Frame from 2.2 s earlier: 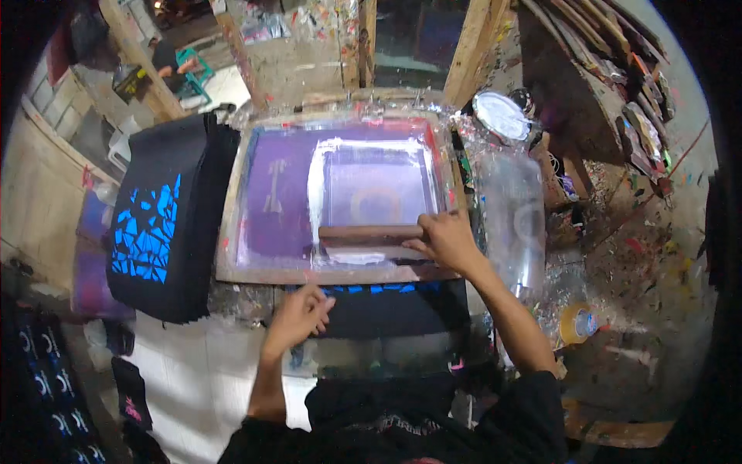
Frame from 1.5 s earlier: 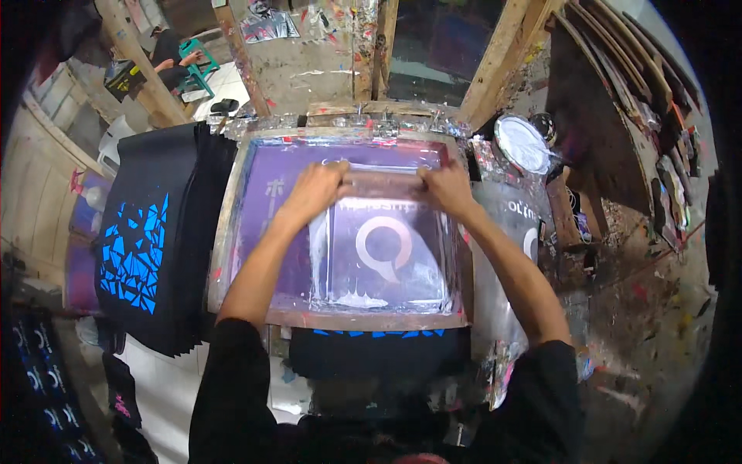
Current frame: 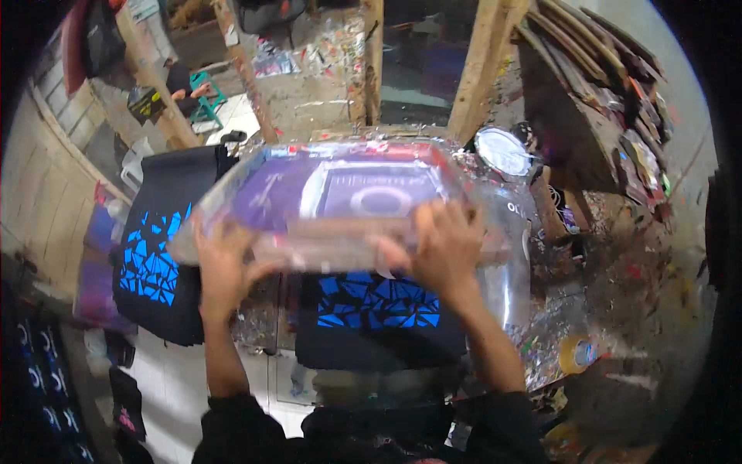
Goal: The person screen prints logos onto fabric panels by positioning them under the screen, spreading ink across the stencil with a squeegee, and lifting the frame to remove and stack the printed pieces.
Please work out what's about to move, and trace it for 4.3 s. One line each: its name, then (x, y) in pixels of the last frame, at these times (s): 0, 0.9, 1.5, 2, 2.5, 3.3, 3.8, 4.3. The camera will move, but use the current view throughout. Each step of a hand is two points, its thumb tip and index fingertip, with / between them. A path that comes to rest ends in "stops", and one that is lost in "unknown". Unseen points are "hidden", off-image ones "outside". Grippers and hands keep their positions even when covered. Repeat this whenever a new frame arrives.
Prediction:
wooden squeegee: (388, 230) (347, 18) (362, 35) (360, 36) (358, 36) (372, 262) (374, 189) (380, 268)
wood-framed purple printing screen: (342, 200) (318, 97) (336, 102) (333, 87) (325, 104) (338, 233) stops
clear film with white logo: (501, 253) (501, 253) (452, 257) (389, 266) (434, 251) (499, 249) stops
black fabric panel with blue pattern: (378, 299) (188, 259) (177, 252) (177, 252) (177, 252) hidden hidden hidden
black fabric panel with blue pattern: hidden (369, 267) (369, 267) (374, 270) (368, 336) stops
left hand: (277, 258)/(256, 236) (57, 265)/(51, 262) (425, 331)/(428, 303) (318, 315)/(319, 281) (409, 279)/(409, 257) (336, 274)/(323, 255) (345, 199)/(333, 185) (344, 277)/(331, 261)
right hand: (380, 240)/(420, 220) (351, 27)/(398, 24) (366, 38)/(412, 42) (363, 9)/(399, 12) (359, 45)/(411, 46) (406, 272)/(424, 259) (409, 198)/(416, 184) (421, 273)/(429, 259)

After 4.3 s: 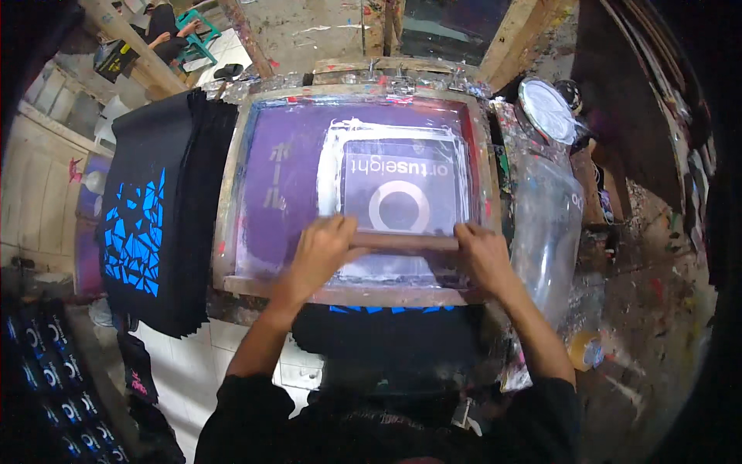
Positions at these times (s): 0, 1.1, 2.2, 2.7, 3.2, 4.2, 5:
wooden squeegee: (405, 242) outside outside outside (437, 14) (429, 219) (378, 260)
wood-framed purple printing screen: (357, 195) (357, 28) (365, 26) (366, 25) (354, 8) (354, 165) (361, 194)
clear film with white logo: (547, 238) (547, 238) (547, 238) (499, 237) (414, 232) (536, 226) (536, 226)
black fabric panel with blue pattern: (388, 325) (388, 325) (176, 210) (156, 230) (156, 230) (156, 230) hidden
black fabric panel with blue pattern: hidden hidden (396, 256) (396, 256) (394, 238) (398, 332) (398, 332)
left hand: (361, 251)/(347, 233) (443, 223)/(448, 185) (101, 274)/(83, 275) (436, 312)/(445, 277) (338, 295)/(335, 252) (281, 274)/(280, 239) (338, 264)/(328, 244)
right hand: (450, 251)/(462, 236) outside outside outside outside (413, 233)/(464, 199) (425, 266)/(429, 257)

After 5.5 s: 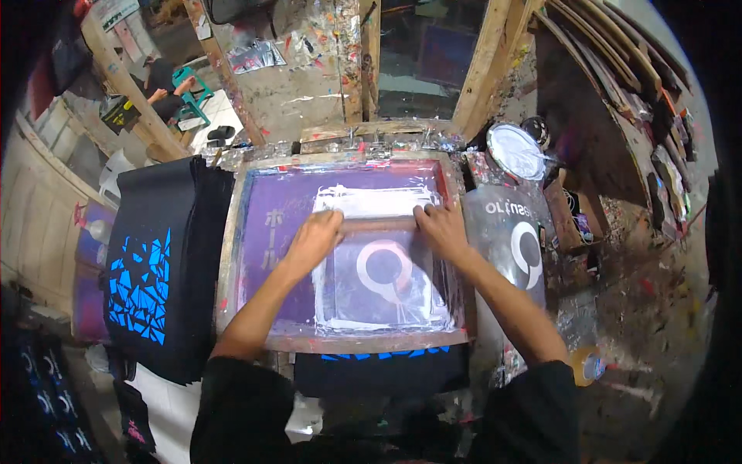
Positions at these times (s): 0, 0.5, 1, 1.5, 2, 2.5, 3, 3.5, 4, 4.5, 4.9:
wooden squeegee: (378, 224) (379, 237) (381, 327) (363, 90) (350, 17) outside (364, 15) (366, 3) outside (389, 279) (388, 263)
wood-framed purple printing screen: (345, 249) (345, 249) (350, 263) (323, 169) (320, 111) (308, 105) (327, 109) (337, 83) (330, 91) (334, 250) (346, 250)
clear film with white logo: (508, 255) (508, 255) (508, 255) (472, 274) (478, 271) (478, 271) (473, 268) (399, 282) (426, 282) (513, 264) (513, 264)
black fabric panel with blue pattern: (380, 365) (380, 365) (380, 365) (380, 365) (373, 285) (142, 280) (153, 282) (153, 282) (153, 282) (153, 282) hidden
black fabric panel with blue pattern: hidden hidden hidden hidden hidden (371, 305) (371, 305) (380, 288) (389, 370) stops
left hand: (343, 232)/(333, 219) (348, 247)/(334, 232) (302, 351)/(281, 337) (452, 340)/(435, 296) (313, 188)/(312, 177) (70, 359)/(60, 365) (462, 351)/(473, 319) (329, 341)/(325, 305) (390, 331)/(382, 302) (306, 329)/(305, 313) (317, 346)/(315, 336)
right hand: (412, 219)/(419, 210) (418, 243)/(427, 228) (394, 336)/(410, 316) (365, 104)/(443, 87) (357, 16)/(424, 22) outside/(434, 4) (373, 19)/(433, 19) outside outside/(440, 1) (373, 294)/(386, 267) (377, 269)/(381, 253)

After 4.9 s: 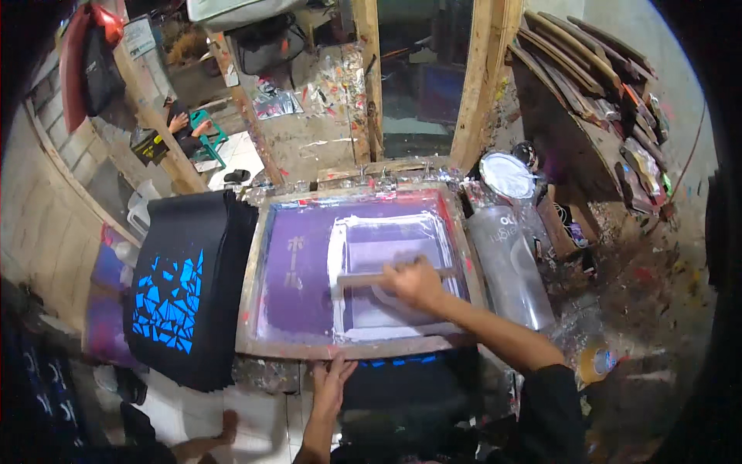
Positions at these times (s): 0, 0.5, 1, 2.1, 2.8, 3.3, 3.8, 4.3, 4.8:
wooden squeegee: (397, 278) (397, 288) (405, 305) (346, 65) (351, 72) (358, 76) (365, 80) (395, 298) (385, 218)
wood-framed purple printing screen: (359, 270) (358, 273) (358, 265) (324, 135) (335, 148) (344, 129) (333, 153) (359, 271) (359, 275)
clear film with white logo: (510, 267) (510, 267) (510, 267) (510, 267) (453, 280) (408, 296) (438, 284) (518, 269) (518, 269)
black fabric panel with blue pattern: (406, 374) (406, 374) (406, 374) (241, 282) (186, 292) stops
black fabric panel with blue pattern: hidden hidden hidden (384, 318) (384, 318) (390, 300) (402, 376) stops
left hand: (335, 355)/(333, 349) (334, 361)/(338, 361) (306, 337)/(325, 351) (119, 314)/(114, 315) (442, 354)/(441, 332) (351, 353)/(348, 320) (451, 318)/(448, 313) (325, 345)/(326, 337) (334, 357)/(340, 357)
right hand: (387, 284)/(390, 270) (388, 290)/(396, 280) (379, 315)/(412, 299) (357, 58)/(405, 63) (337, 77)/(390, 70) (343, 47)/(395, 43) (345, 85)/(401, 82) (386, 305)/(390, 291) (380, 222)/(381, 211)

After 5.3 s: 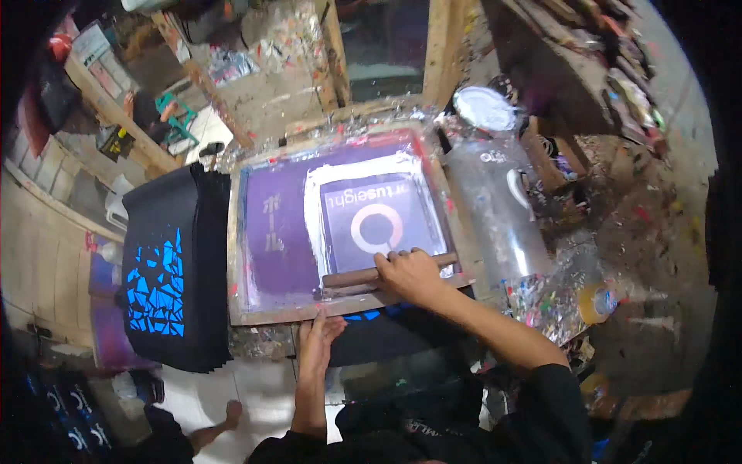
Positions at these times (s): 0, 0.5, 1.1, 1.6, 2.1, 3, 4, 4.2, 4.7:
wooden squeegee: (391, 271) (334, 86) outside hidden hidden hidden hidden hidden hidden
wood-framed purple printing screen: (342, 226) (285, 150) (282, 84) (305, 78) (282, 102) (237, 159) (251, 158) (237, 166) (258, 154)
black fabric panel with blue pattern: (394, 331) (394, 331) (379, 246) (195, 273) stops
left hand: (320, 309)/(330, 312) (441, 269)/(423, 232) (303, 157)/(299, 149) (135, 359)/(121, 360) (310, 311)/(301, 306) (308, 308)/(301, 300) (311, 313)/(304, 310) (313, 309)/(307, 314) (316, 304)/(308, 305)
right hand: (383, 277)/(386, 263) (297, 105)/(352, 75) (301, 3)/outside outside unknown

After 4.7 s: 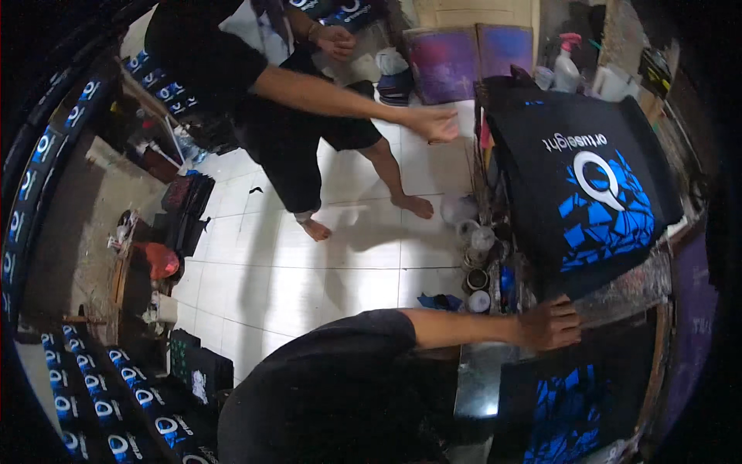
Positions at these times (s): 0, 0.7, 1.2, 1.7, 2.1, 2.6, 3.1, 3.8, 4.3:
wood-framed purple printing screen: (698, 313) hidden hidden hidden hidden (621, 374) (615, 370) hidden hidden
clear film with white logo: hidden (573, 432) (567, 411) (576, 418) outside stops
black fabric panel with blue pattern: (570, 404) (570, 404) (569, 405) (575, 425) (575, 425) (575, 425) (575, 425) (575, 425) (595, 403)
left hand: (570, 353)/(572, 345) (550, 398)/(575, 391) (544, 372)/(573, 363) (569, 408)/(586, 398) (664, 359)/(670, 343) (559, 362)/(560, 354) (554, 362)/(544, 365) (643, 378)/(652, 358) (640, 316)/(639, 304)

